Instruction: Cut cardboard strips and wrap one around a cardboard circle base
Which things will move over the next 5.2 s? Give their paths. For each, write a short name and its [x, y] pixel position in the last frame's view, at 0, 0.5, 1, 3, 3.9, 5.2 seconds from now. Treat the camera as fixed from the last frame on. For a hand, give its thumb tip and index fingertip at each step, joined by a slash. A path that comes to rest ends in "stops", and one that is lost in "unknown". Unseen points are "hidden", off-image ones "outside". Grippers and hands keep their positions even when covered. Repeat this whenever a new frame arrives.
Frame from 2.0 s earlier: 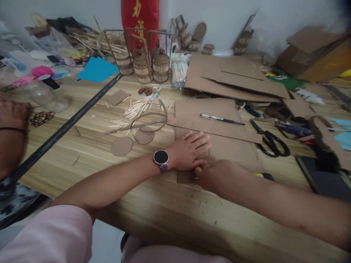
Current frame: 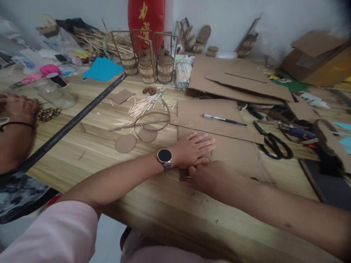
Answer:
yellow and black utility knife: [253, 179] [250, 178] [287, 180] [261, 152] stops
large cardboard cutting sheet: [221, 149] [221, 149] [221, 149] [221, 149] [221, 149] [211, 158]
left hand: [208, 161]/[215, 146] [208, 160]/[215, 147] [208, 161]/[215, 147] [208, 161]/[209, 150] [179, 156]/[177, 147] [165, 174]/[169, 164]
right hand: [199, 173]/[199, 174] [200, 172]/[196, 177] [220, 173]/[216, 177] [270, 182]/[267, 177] [271, 178]/[270, 176] [257, 200]/[244, 185]

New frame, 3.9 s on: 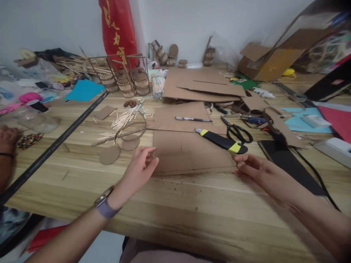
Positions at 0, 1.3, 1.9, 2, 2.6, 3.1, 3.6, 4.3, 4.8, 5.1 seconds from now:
yellow and black utility knife: [222, 142] [222, 142] [221, 144] [227, 144] [235, 144] [237, 146] [265, 174] [264, 194] [264, 206] [259, 203]
left hand: [158, 157]/[157, 150] [149, 176]/[152, 167] [154, 181]/[156, 170] [155, 180]/[156, 170] [156, 180]/[156, 170] [156, 180]/[156, 170] [168, 170]/[161, 166] [195, 174]/[201, 156] unknown
right hand: [234, 161]/[234, 160] [227, 182]/[218, 172] [228, 154]/[222, 148] [232, 150]/[224, 151] [240, 153]/[232, 155] [247, 148]/[236, 160] [261, 186]/[257, 172] [274, 208]/[260, 187] [269, 218]/[256, 197] [264, 218]/[253, 197]

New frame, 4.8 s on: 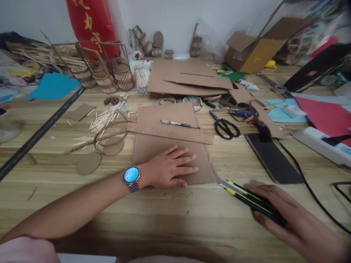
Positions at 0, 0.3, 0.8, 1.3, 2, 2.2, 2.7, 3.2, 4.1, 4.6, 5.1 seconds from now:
yellow and black utility knife: [252, 200] [247, 198] [244, 208] [240, 207] [232, 197] [226, 198] [213, 203] [210, 205] [195, 209] [207, 209] [218, 208]
right hand: [256, 210]/[243, 190] [252, 211]/[241, 191] [251, 222]/[240, 197] [248, 221]/[238, 197] [237, 211]/[228, 189] [232, 211]/[223, 189] [221, 218]/[211, 193] [216, 219]/[206, 193] [207, 223]/[193, 198] [217, 226]/[205, 198] [223, 223]/[217, 198]

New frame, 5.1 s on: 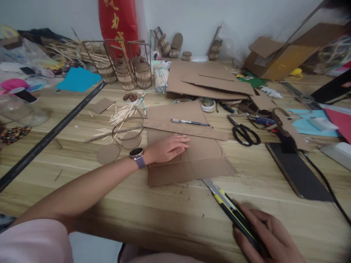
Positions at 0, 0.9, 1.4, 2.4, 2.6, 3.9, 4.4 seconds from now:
yellow and black utility knife: [233, 215] [180, 205] [208, 193] [220, 145] stops
black scissors: [243, 132] [243, 132] [243, 132] [243, 132] [243, 132] [242, 130] [236, 143]
narrow cardboard strip: hidden hidden hidden [200, 162] [200, 163] [160, 148] [147, 157]
left hand: [184, 148]/[189, 149] [186, 150]/[190, 149] [182, 144]/[184, 147] [186, 170]/[180, 167] [186, 172]/[179, 167] [198, 169]/[190, 168] [190, 162]/[182, 162]
right hand: [239, 231]/[234, 204] [195, 215]/[181, 194] [218, 200]/[203, 179] [217, 182]/[208, 170] [215, 181]/[212, 182] [238, 142]/[238, 144] unknown

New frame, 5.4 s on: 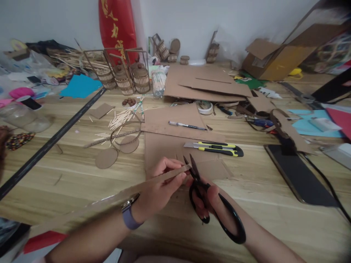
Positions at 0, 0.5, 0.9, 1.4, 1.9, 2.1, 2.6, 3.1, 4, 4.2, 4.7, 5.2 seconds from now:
black scissors: [208, 197] [228, 179] [262, 156] [261, 162] stops
narrow cardboard strip: [123, 194] [126, 169] [176, 155] [208, 147] [208, 156] [203, 159] [168, 143] [167, 138] [190, 150] [197, 151] [194, 155] [202, 156]
left hand: [183, 172]/[180, 171] [183, 171]/[179, 177] [197, 189]/[185, 185] [198, 196]/[190, 197] [202, 192]/[194, 202] [204, 196]/[195, 201] [192, 176]/[182, 178] [192, 179]/[183, 180] [195, 184]/[186, 191] [195, 190]/[187, 194] [192, 193]/[188, 199] [192, 193]/[189, 204]
right hand: [211, 189]/[187, 190] [213, 170]/[212, 165] [258, 154]/[259, 148] [192, 173]/[205, 185] [200, 167]/[204, 180] [199, 170]/[201, 183] [194, 183]/[190, 186] [194, 182]/[190, 188] [195, 181]/[193, 188] [195, 184]/[191, 191] [197, 188]/[194, 197] [198, 193]/[199, 195]

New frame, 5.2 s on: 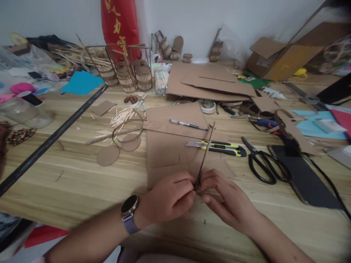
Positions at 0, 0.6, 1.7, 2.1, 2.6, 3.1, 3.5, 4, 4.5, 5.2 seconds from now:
narrow cardboard strip: [205, 155] [195, 154] [195, 155] [197, 156] [193, 154] [197, 154] [197, 158] [194, 156] [193, 161] [195, 159]
left hand: [195, 192]/[192, 203] [192, 191]/[186, 203] [192, 190]/[190, 201] [195, 191]/[187, 201] [192, 185]/[189, 197] [192, 187]/[188, 200] [195, 191]/[183, 202] [192, 188]/[185, 201] [193, 193]/[183, 206] [196, 192]/[185, 200]
right hand: [201, 193]/[202, 195] [204, 187]/[202, 192] [209, 187]/[204, 191] [211, 188]/[208, 193] [197, 201]/[196, 189] [205, 185]/[201, 187] [209, 181]/[208, 187] [197, 192]/[196, 189] [207, 187]/[203, 190] [203, 194]/[201, 193]

